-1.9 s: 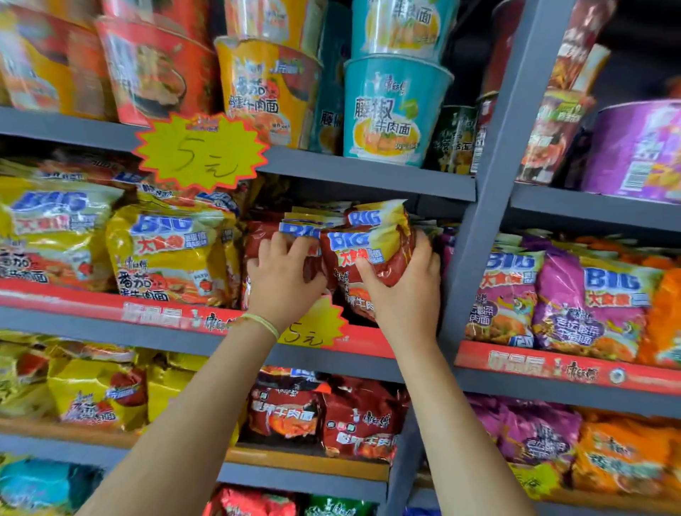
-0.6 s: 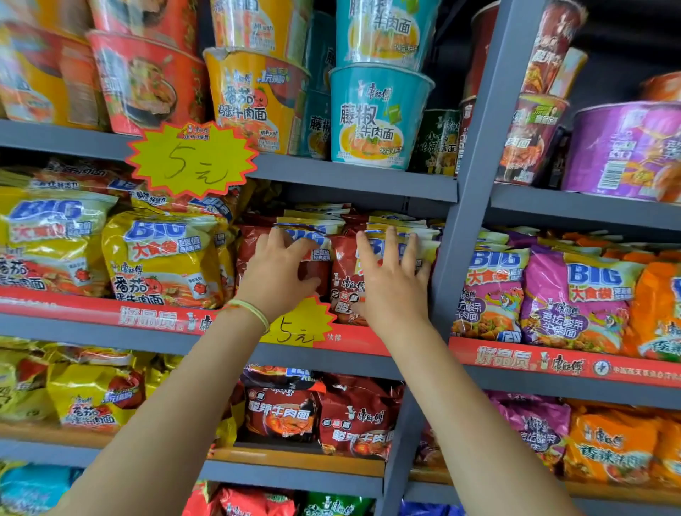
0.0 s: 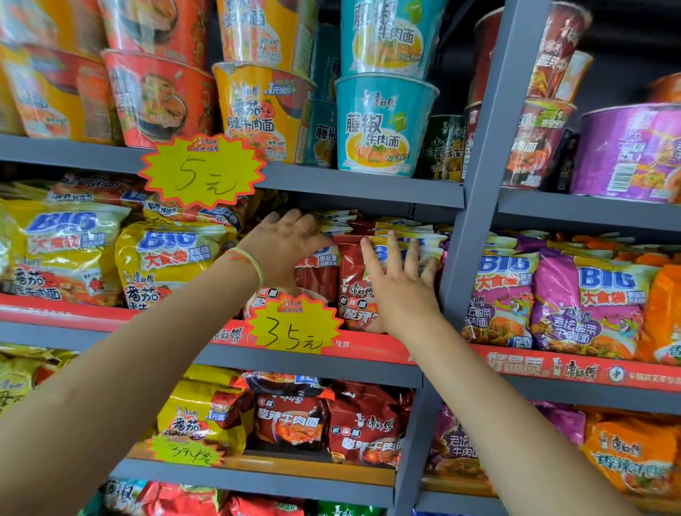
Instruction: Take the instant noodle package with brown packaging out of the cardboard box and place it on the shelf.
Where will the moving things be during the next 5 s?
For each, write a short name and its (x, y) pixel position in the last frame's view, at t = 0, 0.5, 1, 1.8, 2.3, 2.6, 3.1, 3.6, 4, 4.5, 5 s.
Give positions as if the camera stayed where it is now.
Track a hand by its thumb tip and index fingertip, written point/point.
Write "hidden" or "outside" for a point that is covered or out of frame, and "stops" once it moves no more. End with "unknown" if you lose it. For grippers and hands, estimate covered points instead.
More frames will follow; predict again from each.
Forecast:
brown BIG instant noodle packet: (383, 283) (383, 283) (384, 285) (389, 287) (407, 285) stops
left hand: (302, 294)/(330, 238) (284, 281)/(332, 245) (280, 272)/(337, 250) (306, 271)/(314, 249) (297, 295)/(288, 285) outside unknown
right hand: (379, 309)/(370, 233) (365, 326)/(370, 234) (370, 322)/(369, 231) (340, 273)/(365, 222) (337, 314)/(326, 293) outside unknown

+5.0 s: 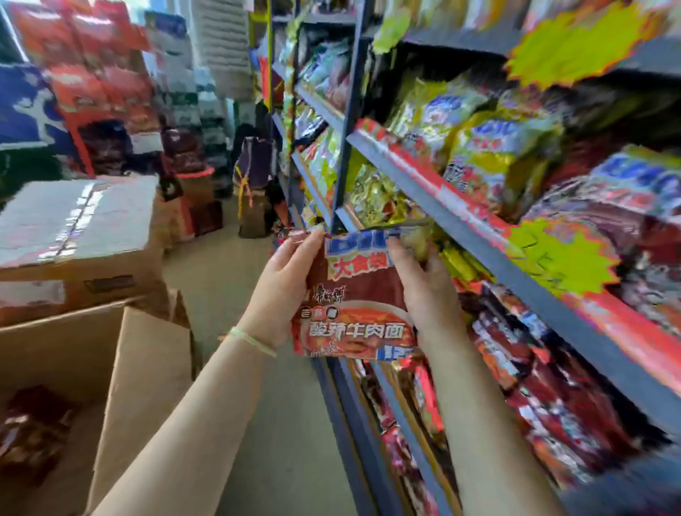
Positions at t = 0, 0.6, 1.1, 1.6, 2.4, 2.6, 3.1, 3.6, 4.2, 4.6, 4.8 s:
brown BIG instant noodle packet: (355, 295) (505, 235) (607, 189) (636, 165) (610, 194) (619, 196) (620, 196) (603, 191) (603, 198) stops
left hand: (323, 238)/(332, 241) (477, 144)/(484, 173) (555, 135)/(569, 154) (559, 213)/(545, 232) (548, 203)/(530, 217) (547, 210)/(530, 204) (564, 219)/(558, 199) (561, 207)/(562, 182) (579, 200)/(588, 135) (604, 196)/(631, 159) (626, 224)/(661, 173)
right hand: (389, 240)/(389, 254) (630, 162)/(579, 217) (608, 170)/(644, 167) (645, 166)/outside (601, 198)/(643, 187) (608, 204)/(643, 195) (599, 209)/(653, 189) (576, 211)/(646, 193) (656, 215)/(670, 247) (633, 218)/(655, 248) (677, 231)/outside

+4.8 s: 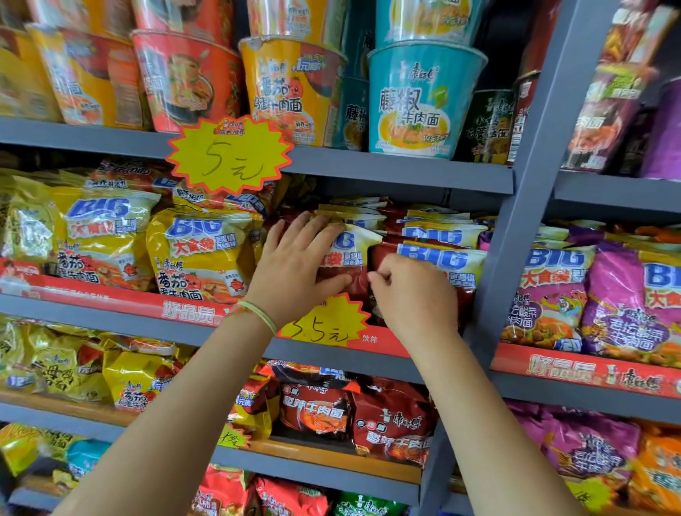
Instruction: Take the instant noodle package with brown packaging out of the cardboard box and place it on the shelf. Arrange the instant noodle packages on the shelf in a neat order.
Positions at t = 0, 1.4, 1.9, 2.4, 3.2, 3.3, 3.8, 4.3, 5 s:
brown BIG instant noodle packet: (328, 264) hidden hidden hidden hidden hidden (313, 261) stops
brown BIG instant noodle packet: hidden hidden hidden hidden hidden hidden (398, 417) (351, 374) (363, 354)

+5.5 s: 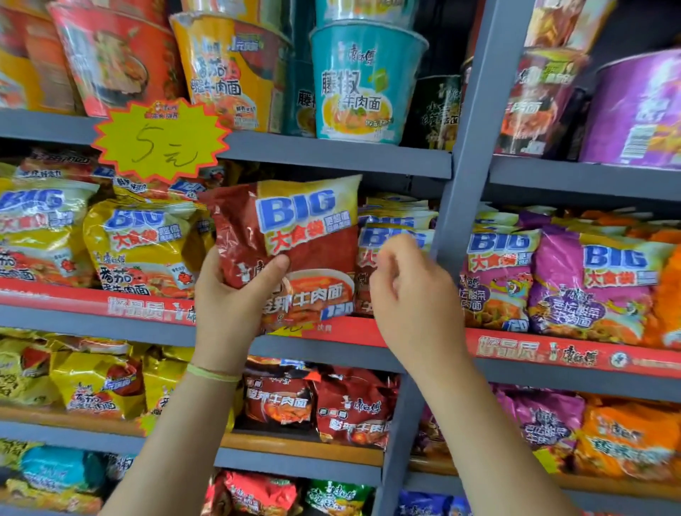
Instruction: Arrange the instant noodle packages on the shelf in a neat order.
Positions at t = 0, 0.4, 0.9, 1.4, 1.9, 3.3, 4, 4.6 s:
brown BIG instant noodle packet: (289, 253) (365, 243) (372, 253) (376, 250) (376, 258) stops
left hand: (289, 257)/(262, 242) (352, 243)/(333, 217) (365, 308)/(317, 239) (362, 295)/(327, 231) (332, 301)/(314, 256) (350, 294)/(336, 233) (306, 241)/(300, 207) (304, 227)/(282, 220)
right hand: (384, 260)/(382, 262) (372, 298)/(416, 248) (358, 311)/(378, 289) (357, 294)/(364, 218) (369, 304)/(347, 238) (351, 228)/(365, 213) (337, 229)/(372, 206) (333, 234)/(356, 211)

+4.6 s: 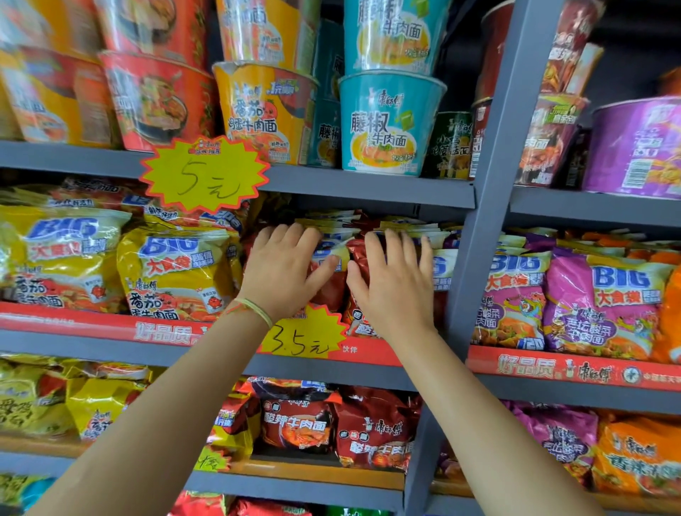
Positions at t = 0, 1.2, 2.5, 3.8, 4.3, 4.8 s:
left hand: (331, 252)/(307, 246) (416, 333)/(409, 248) (312, 256)/(303, 247) (311, 246)/(313, 248) (326, 256)/(320, 238) (365, 272)/(338, 221)
right hand: (358, 258)/(378, 237) (473, 279)/(455, 277) (363, 299)/(364, 265) (347, 239)/(339, 244) (344, 228)/(343, 235) (378, 222)/(372, 228)

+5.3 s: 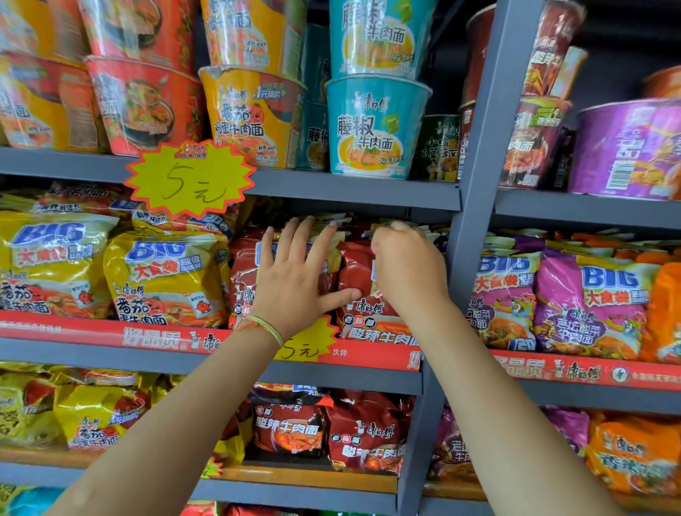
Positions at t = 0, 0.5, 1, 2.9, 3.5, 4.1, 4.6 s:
left hand: (359, 287)/(327, 228) (309, 275)/(305, 238) (314, 281)/(307, 243) (413, 305)/(414, 262) (523, 328)/(518, 297) (522, 263)/(496, 256) (506, 258)/(500, 259)
right hand: (385, 247)/(379, 238) (362, 278)/(370, 245) (350, 259)/(357, 233) (496, 268)/(436, 273) (562, 302)/(559, 282) (564, 280)/(554, 257) (523, 253)/(524, 259)

